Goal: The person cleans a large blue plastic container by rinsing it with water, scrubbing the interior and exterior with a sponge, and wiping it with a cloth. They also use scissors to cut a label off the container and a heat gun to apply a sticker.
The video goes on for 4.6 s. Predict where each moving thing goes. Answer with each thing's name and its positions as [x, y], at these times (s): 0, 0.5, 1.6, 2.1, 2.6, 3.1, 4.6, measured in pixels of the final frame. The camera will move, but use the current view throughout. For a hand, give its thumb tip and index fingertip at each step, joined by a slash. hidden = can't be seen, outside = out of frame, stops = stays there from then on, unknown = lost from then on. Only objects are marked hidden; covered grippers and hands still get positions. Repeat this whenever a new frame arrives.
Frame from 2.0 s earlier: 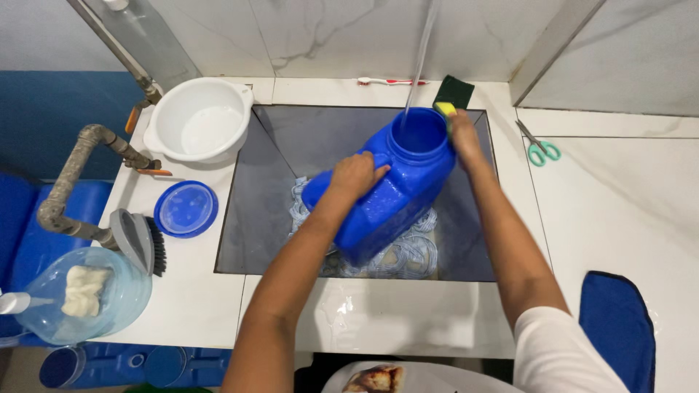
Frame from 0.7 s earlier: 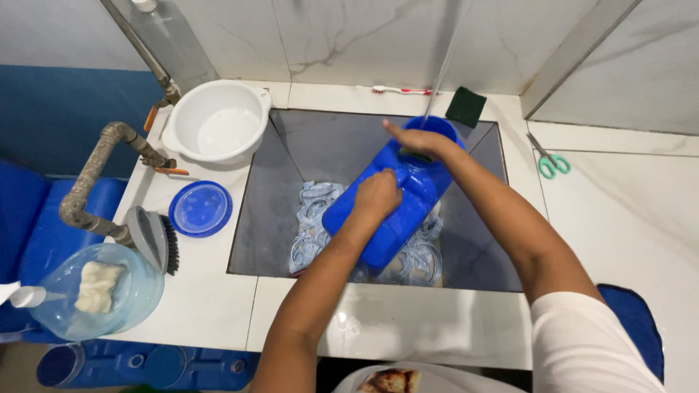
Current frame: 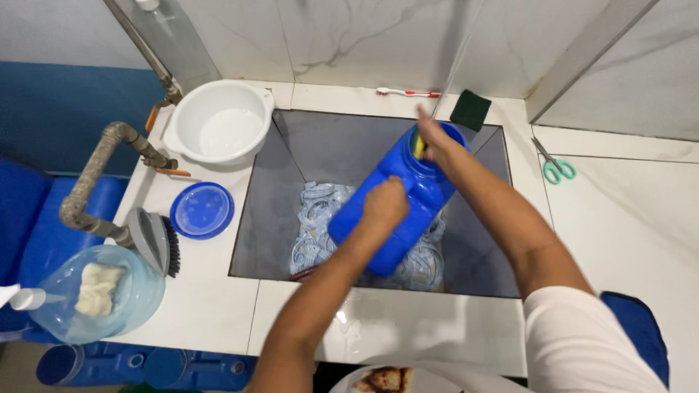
large blue plastic container: [398, 205] [380, 206] [396, 199] [393, 189] [418, 191] [417, 195] [389, 202]
yellow sponge: [418, 145] hidden [253, 115] [217, 120] stops
left hand: [399, 197]/[394, 190] [359, 173]/[359, 168] [390, 183]/[387, 174] [400, 155]/[391, 163] [437, 162]/[429, 146] [448, 161]/[444, 150] [388, 177]/[375, 163]
right hand: [417, 102]/[408, 121] [394, 201]/[405, 195] [247, 112]/[270, 90] [431, 99]/[425, 106] [362, 184]/[344, 171] [364, 153]/[377, 150] [420, 98]/[413, 109]

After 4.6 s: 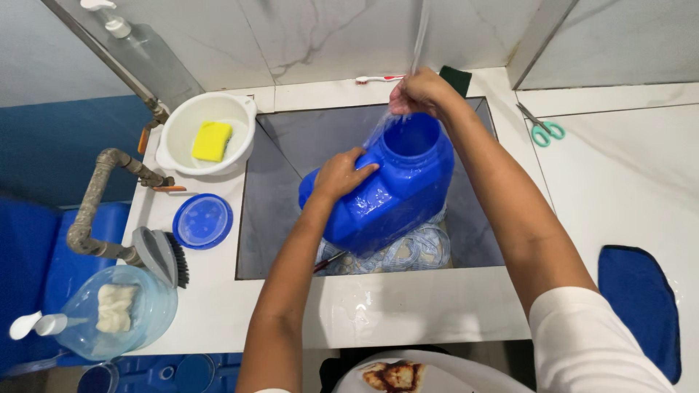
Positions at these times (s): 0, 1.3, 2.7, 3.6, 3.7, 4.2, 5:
large blue plastic container: [382, 191] [346, 127] [323, 133] [373, 142] [373, 145] [391, 115] [379, 180]
left hand: [377, 167]/[363, 154] [254, 182]/[283, 179] [209, 199]/[234, 193] [253, 107]/[246, 92] [321, 72]/[304, 40] [229, 70]/[248, 64] [375, 148]/[357, 136]
right hand: [399, 83]/[394, 96] [399, 14]/outside [383, 12]/[408, 17] [417, 142]/[417, 130] [398, 153]/[400, 138] [418, 129]/[431, 109] [400, 86]/[395, 93]

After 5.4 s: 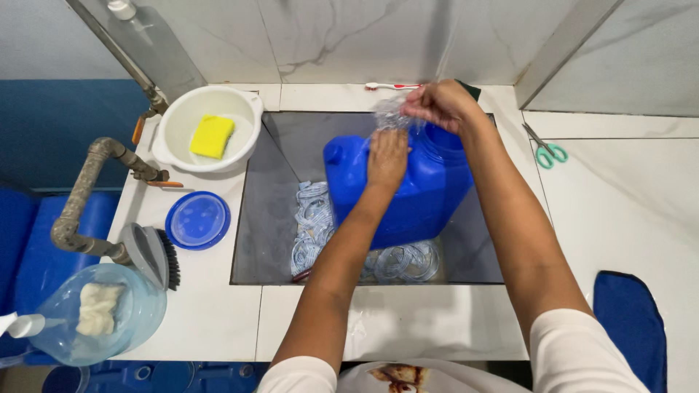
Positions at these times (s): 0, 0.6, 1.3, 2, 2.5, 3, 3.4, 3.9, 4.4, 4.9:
large blue plastic container: [395, 191] [395, 192] [369, 217] [332, 212] [336, 199] [303, 204] [279, 207] [279, 199] [286, 198] [285, 203]
teal-handled scissors: [545, 148] [545, 148] [545, 148] [545, 148] [545, 148] [543, 147] [535, 157] [490, 206] [477, 192] [464, 189]
white and blue plastic seal label: hidden hidden hidden hidden [453, 168] [437, 197] stops
left hand: [411, 149]/[403, 128] [402, 151]/[394, 134] [349, 218]/[346, 193] [300, 222]/[291, 221] [231, 210]/[222, 204] [195, 200]/[173, 202] [154, 187]/[150, 195] [169, 164]/[167, 177] [167, 168]/[167, 193] [161, 176]/[169, 182]
right hand: [425, 99]/[411, 99] [418, 108]/[412, 118] [420, 111]/[414, 117] [416, 176]/[417, 159] [416, 175]/[417, 165] [544, 158]/[549, 158] [533, 163]/[544, 160] [470, 218]/[468, 196] [471, 196]/[468, 184] [458, 189]/[448, 176]

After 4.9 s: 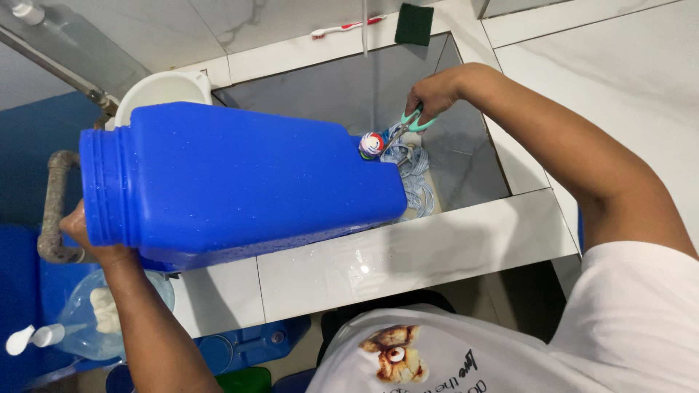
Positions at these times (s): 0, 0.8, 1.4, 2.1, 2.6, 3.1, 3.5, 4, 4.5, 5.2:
large blue plastic container: [246, 183] [248, 183] [250, 180] [304, 157] [343, 151] [374, 148] [355, 143] [310, 120] [253, 109] [280, 101]
teal-handled scissors: [403, 129] [391, 149] [407, 123] [508, 96] stops
white and blue plastic seal label: [371, 144] [364, 136] [391, 103] hidden hidden hidden hidden hidden hidden hidden
left hand: [108, 185]/[120, 189] [104, 195]/[113, 195] [122, 203]/[116, 215] [240, 173]/[227, 175] [330, 118]/[309, 122] [378, 106]/[365, 79] [340, 102]/[331, 113] [243, 175]/[256, 178] [141, 208]/[174, 194] [174, 191]/[199, 188]
right hand: [417, 130]/[407, 118] [412, 159]/[420, 147] [407, 130]/[430, 129] [446, 58]/[451, 61] [355, 39]/[351, 51] [353, 35]/[349, 42] [354, 108]/[345, 67] [308, 41]/outside outside outside

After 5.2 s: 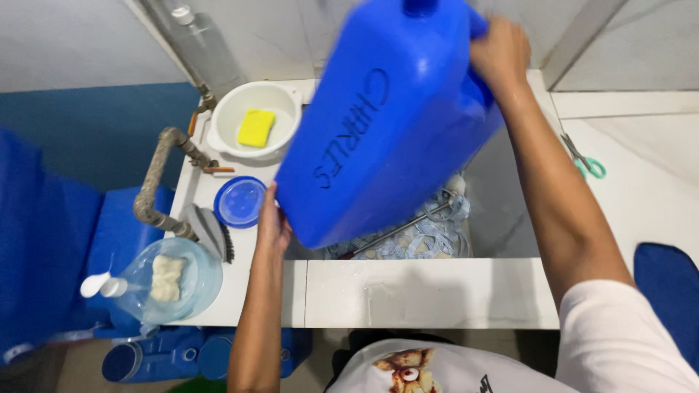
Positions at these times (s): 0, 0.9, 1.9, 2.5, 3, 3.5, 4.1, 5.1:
large blue plastic container: [382, 126] [476, 111] [495, 124] [497, 126] [438, 124] [471, 133] [456, 186] [450, 228]
translucent round inner lid: [241, 201] [241, 201] [241, 201] [241, 201] [241, 201] [241, 201] [236, 193] [400, 137]
orange valve lever: [220, 169] [229, 158] [202, 155] [220, 162] stops
left hand: [270, 177]/[287, 181] [222, 148]/[227, 152] [203, 148]/[181, 138] [239, 169]/[226, 155] [303, 144]/[307, 143] [253, 164]/[265, 152] [256, 197]/[253, 196] [389, 130]/[389, 126]
right hand: [468, 35]/[485, 38] [412, 153]/[406, 160] [421, 158]/[416, 158] [422, 157]/[417, 153] [426, 146]/[420, 139] [506, 143]/[505, 133] [481, 173]/[482, 158] [439, 94]/[432, 99]

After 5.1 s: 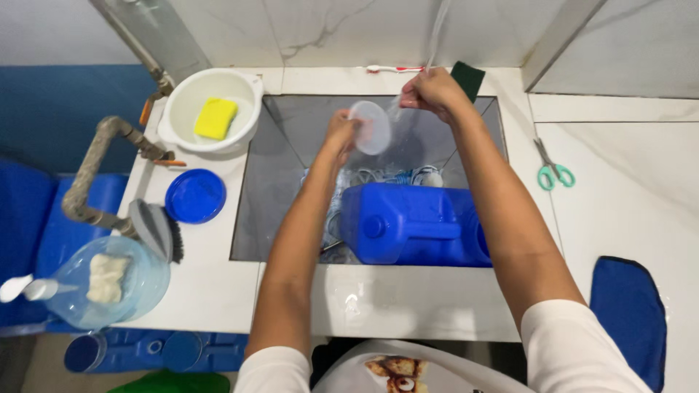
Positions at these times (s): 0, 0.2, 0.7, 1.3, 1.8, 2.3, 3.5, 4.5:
round blue cap: [196, 195] [196, 195] [196, 195] [196, 195] [196, 195] [282, 147] [434, 96] [525, 165]
translucent round inner lid: [369, 128] [404, 124] [413, 98] [425, 89] [394, 115] [423, 123] [484, 140] [513, 148]
left hand: [360, 118]/[360, 114] [390, 110]/[397, 107] [407, 85]/[412, 90] [405, 88]/[402, 80] [283, 144]/[278, 146] [303, 153]/[297, 149] [408, 132]/[413, 128] [472, 163]/[494, 148]
right hand: [411, 81]/[403, 86] [409, 83]/[404, 88] [417, 113]/[417, 108] [414, 115]/[419, 113] [395, 104]/[394, 101] [422, 107]/[403, 89] [487, 129]/[486, 111] [520, 139]/[508, 141]

